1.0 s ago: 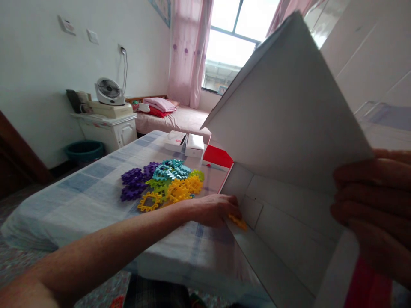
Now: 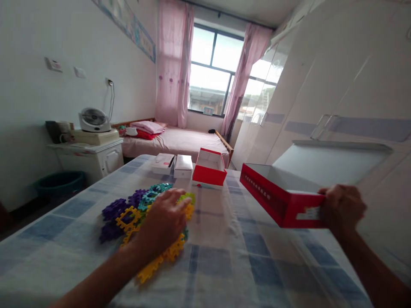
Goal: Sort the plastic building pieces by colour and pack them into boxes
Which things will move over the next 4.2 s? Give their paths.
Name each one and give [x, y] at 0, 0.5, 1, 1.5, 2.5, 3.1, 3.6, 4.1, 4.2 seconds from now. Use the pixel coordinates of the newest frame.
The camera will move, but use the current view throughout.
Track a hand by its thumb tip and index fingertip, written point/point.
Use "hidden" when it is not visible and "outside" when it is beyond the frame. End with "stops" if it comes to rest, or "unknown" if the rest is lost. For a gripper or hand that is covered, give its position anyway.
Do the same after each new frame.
red shoebox with hinged lid: [299, 190] [255, 181] [246, 178] [247, 179] hidden [241, 174] stops
flat red lid with flower print: hidden [322, 196] [322, 196] [322, 196] [322, 196] [322, 196] [319, 193] [316, 190] [305, 185]
left hand: [181, 212]/[191, 201] [235, 258]/[236, 250] [231, 260]/[234, 252] [179, 237]/[184, 234] [239, 245]/[247, 238] [236, 242]/[246, 235] [237, 237]/[241, 234] [238, 240]/[240, 234] [236, 242]/[239, 235]
right hand: [332, 191]/[320, 196] [266, 179]/[264, 183] [250, 181]/[252, 178] [255, 210]/[256, 202] unknown

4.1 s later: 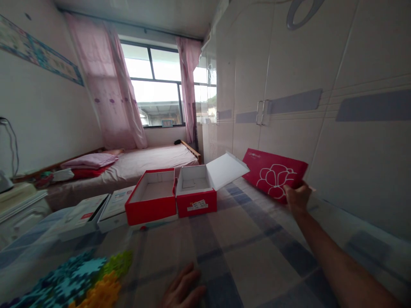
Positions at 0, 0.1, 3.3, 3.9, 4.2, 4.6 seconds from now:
flat red lid with flower print: [273, 175] [262, 175] [245, 196] stops
shallow beige box tray: [280, 201] [280, 201] hidden hidden [312, 273] [346, 211]
right hand: [285, 185]/[292, 181] [275, 185]/[283, 178] unknown

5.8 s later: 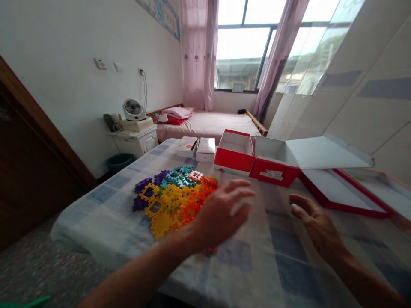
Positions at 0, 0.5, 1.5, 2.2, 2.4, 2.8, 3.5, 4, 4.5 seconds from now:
pile of colourful plastic building pieces: [177, 198] [186, 205] [191, 202] [200, 195] [206, 195] [218, 204] [217, 205] [219, 209] [218, 209]
left hand: [247, 204]/[262, 195] [155, 179]/[147, 173] [211, 175]/[212, 173] [177, 181]/[178, 175] [194, 185]/[191, 174] [243, 203]/[244, 191] [201, 169]/[197, 164] [222, 179]/[225, 167] [220, 166]/[219, 163]
right hand: [291, 205]/[288, 197] [263, 205]/[261, 198] [159, 255]/[160, 235] [203, 224]/[200, 218] [218, 224]/[212, 218] [249, 205]/[242, 201] [244, 215]/[245, 192] [246, 212]/[248, 191] [256, 204]/[258, 188]

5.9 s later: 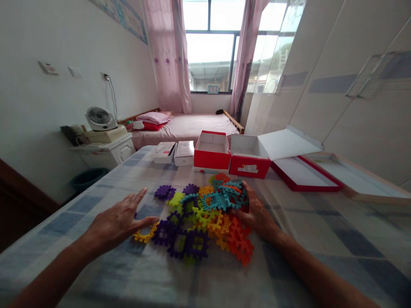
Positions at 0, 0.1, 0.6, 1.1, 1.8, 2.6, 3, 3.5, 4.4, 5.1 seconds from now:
pile of colourful plastic building pieces: [207, 218] [205, 217] [211, 220] [211, 214] [216, 211] [227, 211] [229, 213] [225, 216] stops
left hand: [156, 216]/[147, 190] [148, 225]/[141, 197] [191, 230]/[187, 196] [177, 211]/[175, 195] [192, 234]/[193, 211] [178, 184]/[171, 180] [195, 176]/[195, 176] [192, 178]/[196, 180] [189, 175]/[194, 178] [188, 175]/[193, 178]
right hand: [233, 208]/[243, 181] [233, 209]/[242, 181] [236, 206]/[242, 180] [194, 265]/[184, 236] [248, 194]/[243, 187] [269, 185]/[264, 182] [265, 182]/[257, 177] [242, 178]/[238, 173] [272, 258]/[273, 220] [268, 231]/[273, 225]

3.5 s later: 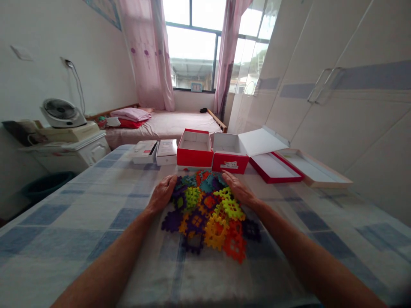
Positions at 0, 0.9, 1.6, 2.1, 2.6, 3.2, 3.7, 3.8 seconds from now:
left hand: [175, 177]/[179, 178] [171, 174]/[177, 176] [171, 174]/[176, 177] [170, 174]/[176, 179] [174, 174]/[178, 179] [189, 166]/[197, 170] [203, 188]/[202, 179] [197, 219]/[193, 187]
right hand: [223, 174]/[220, 169] [249, 243]/[250, 210] [246, 219]/[250, 214] [231, 230]/[234, 224] [246, 186]/[244, 189] [239, 189]/[236, 189] stops

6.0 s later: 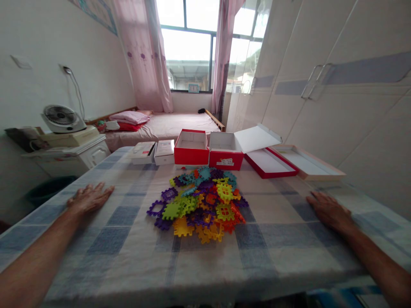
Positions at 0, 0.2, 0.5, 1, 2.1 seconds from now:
lime green plastic building piece: [224, 190] [224, 190] [225, 190] [236, 174] [241, 174]

